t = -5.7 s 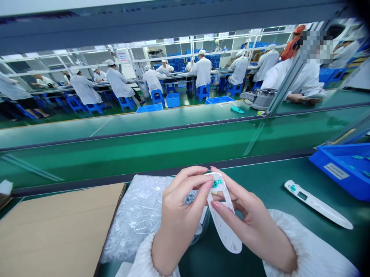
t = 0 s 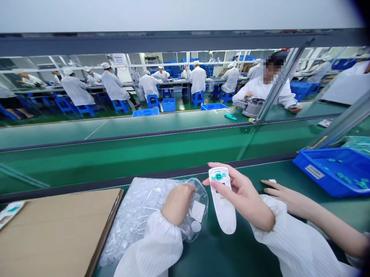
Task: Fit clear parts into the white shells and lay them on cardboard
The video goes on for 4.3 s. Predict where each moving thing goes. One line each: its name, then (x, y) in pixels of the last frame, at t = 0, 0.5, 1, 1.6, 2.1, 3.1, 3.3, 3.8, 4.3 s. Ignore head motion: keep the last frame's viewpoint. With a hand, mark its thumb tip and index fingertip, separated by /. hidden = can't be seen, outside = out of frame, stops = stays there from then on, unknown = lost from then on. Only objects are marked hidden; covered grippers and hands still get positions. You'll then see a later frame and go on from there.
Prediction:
white plastic shell with green button: (223, 200) (222, 202) (222, 210) (221, 214) (224, 214) (232, 222) (235, 226) (231, 222) (228, 222)
small clear plastic part: hidden (208, 182) (215, 183) (215, 186) (213, 183) hidden hidden hidden hidden
left hand: (189, 194)/(196, 197) (202, 185)/(198, 161) (205, 189)/(216, 183) (204, 188)/(213, 184) (205, 189)/(213, 182) (219, 190)/(222, 190) (222, 194)/(227, 189) (220, 194)/(230, 183) (217, 191)/(224, 178)
right hand: (211, 180)/(207, 167) (211, 183)/(207, 167) (208, 190)/(201, 169) (207, 194)/(201, 168) (209, 195)/(200, 167) (224, 192)/(211, 163) (226, 190)/(212, 163) (225, 188)/(210, 165) (221, 187)/(207, 168)

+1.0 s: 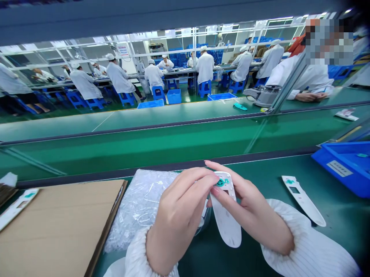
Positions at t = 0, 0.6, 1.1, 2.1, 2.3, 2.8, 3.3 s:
white plastic shell with green button: (226, 210) (226, 215) (228, 215) (238, 226) (242, 232) (237, 226) (233, 226)
left hand: (207, 187)/(221, 180) (207, 185)/(217, 181) (208, 185)/(217, 179) (223, 188)/(228, 188) (227, 193)/(234, 188) (225, 193)/(238, 181) (222, 189)/(230, 174)
right hand: (211, 187)/(204, 163) (210, 191)/(204, 162) (211, 192)/(203, 161) (230, 191)/(215, 157) (232, 188)/(217, 157) (231, 187)/(214, 159) (227, 185)/(211, 162)

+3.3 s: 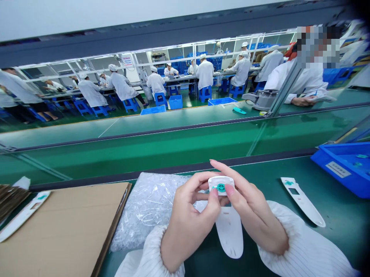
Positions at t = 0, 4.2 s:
white plastic shell with green button: (227, 218) (63, 213)
left hand: (218, 186)/(225, 173) (69, 221)/(68, 218)

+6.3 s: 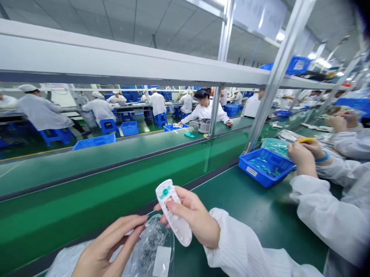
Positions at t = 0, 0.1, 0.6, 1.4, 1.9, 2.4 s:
white plastic shell with green button: (175, 213) (173, 217) (173, 248) (169, 259) (169, 263) (170, 268)
small clear plastic part: hidden hidden (153, 232) (157, 224) (159, 225) (155, 230)
left hand: (143, 231)/(145, 222) (144, 234)/(145, 217) (153, 236)/(156, 234) (149, 236)/(156, 228) (148, 236)/(156, 226) (148, 237)/(154, 231)
right hand: (164, 201)/(158, 197) (164, 208)/(159, 198) (164, 231)/(158, 208) (162, 242)/(155, 207) (161, 246)/(155, 207) (161, 247)/(159, 202)

